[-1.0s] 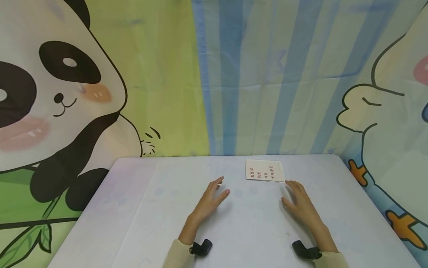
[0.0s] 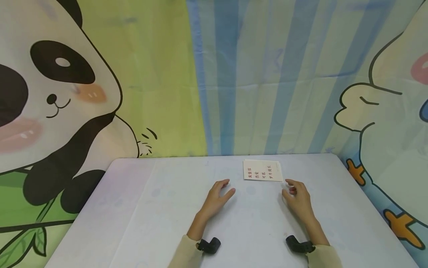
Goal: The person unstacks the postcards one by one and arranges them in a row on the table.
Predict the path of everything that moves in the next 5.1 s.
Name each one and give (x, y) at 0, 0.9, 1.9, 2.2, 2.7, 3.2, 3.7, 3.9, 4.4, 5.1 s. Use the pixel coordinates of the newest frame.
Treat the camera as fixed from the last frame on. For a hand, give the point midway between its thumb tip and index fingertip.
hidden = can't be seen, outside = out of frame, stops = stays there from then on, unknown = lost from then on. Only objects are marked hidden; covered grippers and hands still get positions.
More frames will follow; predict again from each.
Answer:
left hand: (231, 185) (237, 184) (243, 181) (244, 182) (244, 182) (243, 182) (241, 179) stops

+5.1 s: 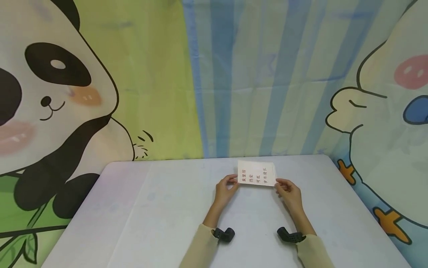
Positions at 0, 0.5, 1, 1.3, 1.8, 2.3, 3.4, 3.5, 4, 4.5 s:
cream postcard with red writing: (256, 173) (254, 178) (247, 182) (243, 184) (234, 186) (227, 188) (207, 191) (205, 191) (196, 193) (186, 195)
left hand: (237, 180) (234, 185) (227, 189) (222, 191) (214, 194) (206, 196) (186, 200) (183, 200) (174, 202) (164, 204)
right hand: (275, 183) (273, 189) (267, 192) (263, 194) (254, 197) (247, 197) (226, 199) (224, 200) (215, 202) (205, 204)

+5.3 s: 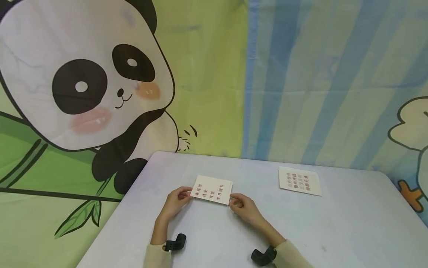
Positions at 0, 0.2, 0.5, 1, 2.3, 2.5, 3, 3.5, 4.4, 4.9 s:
cream postcard with red writing: (212, 190) (210, 190) (207, 191) (203, 192) stops
left hand: (190, 195) (187, 195) (185, 197) (181, 197) (187, 189) (193, 189) (218, 191) (239, 195) (263, 195) (272, 193)
right hand: (228, 202) (226, 202) (223, 202) (219, 204) (236, 201) (240, 202) (252, 203) (262, 203) (297, 202) (315, 199)

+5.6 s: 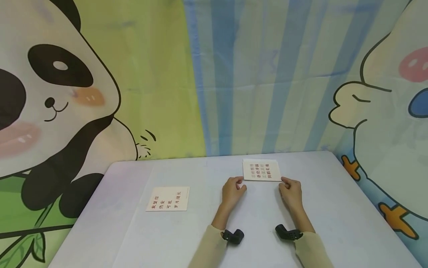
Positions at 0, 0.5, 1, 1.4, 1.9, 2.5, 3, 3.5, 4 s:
cream postcard with red and gray writing: (261, 170) (262, 170) (262, 170) (261, 171) (260, 172) (255, 179) (250, 183) (242, 185) (232, 188)
left hand: (243, 183) (243, 182) (243, 182) (242, 182) (240, 181) (235, 186) (230, 191) (222, 192) (213, 196)
right hand: (281, 183) (282, 179) (282, 180) (281, 180) (279, 181) (274, 188) (269, 193) (261, 196) (252, 199)

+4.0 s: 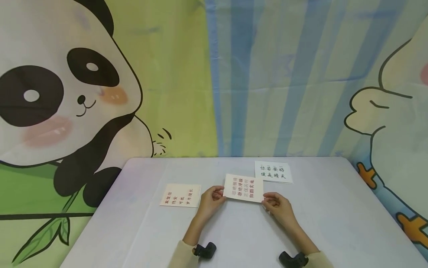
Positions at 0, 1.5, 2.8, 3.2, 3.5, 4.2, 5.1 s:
cream postcard with red and gray writing: (243, 188) (221, 195) stops
left hand: (224, 195) (200, 205) (199, 204) (202, 202) (205, 198) (222, 195) (248, 194)
right hand: (262, 200) (240, 204) (239, 206) (240, 205) (244, 202) (261, 199) (283, 196)

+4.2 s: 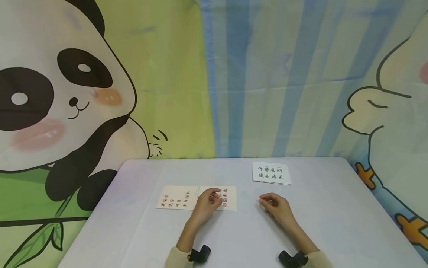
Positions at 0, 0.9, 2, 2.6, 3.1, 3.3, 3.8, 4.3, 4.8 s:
left hand: (219, 197) (245, 196) (253, 184) stops
right hand: (259, 201) (281, 197) (289, 186) stops

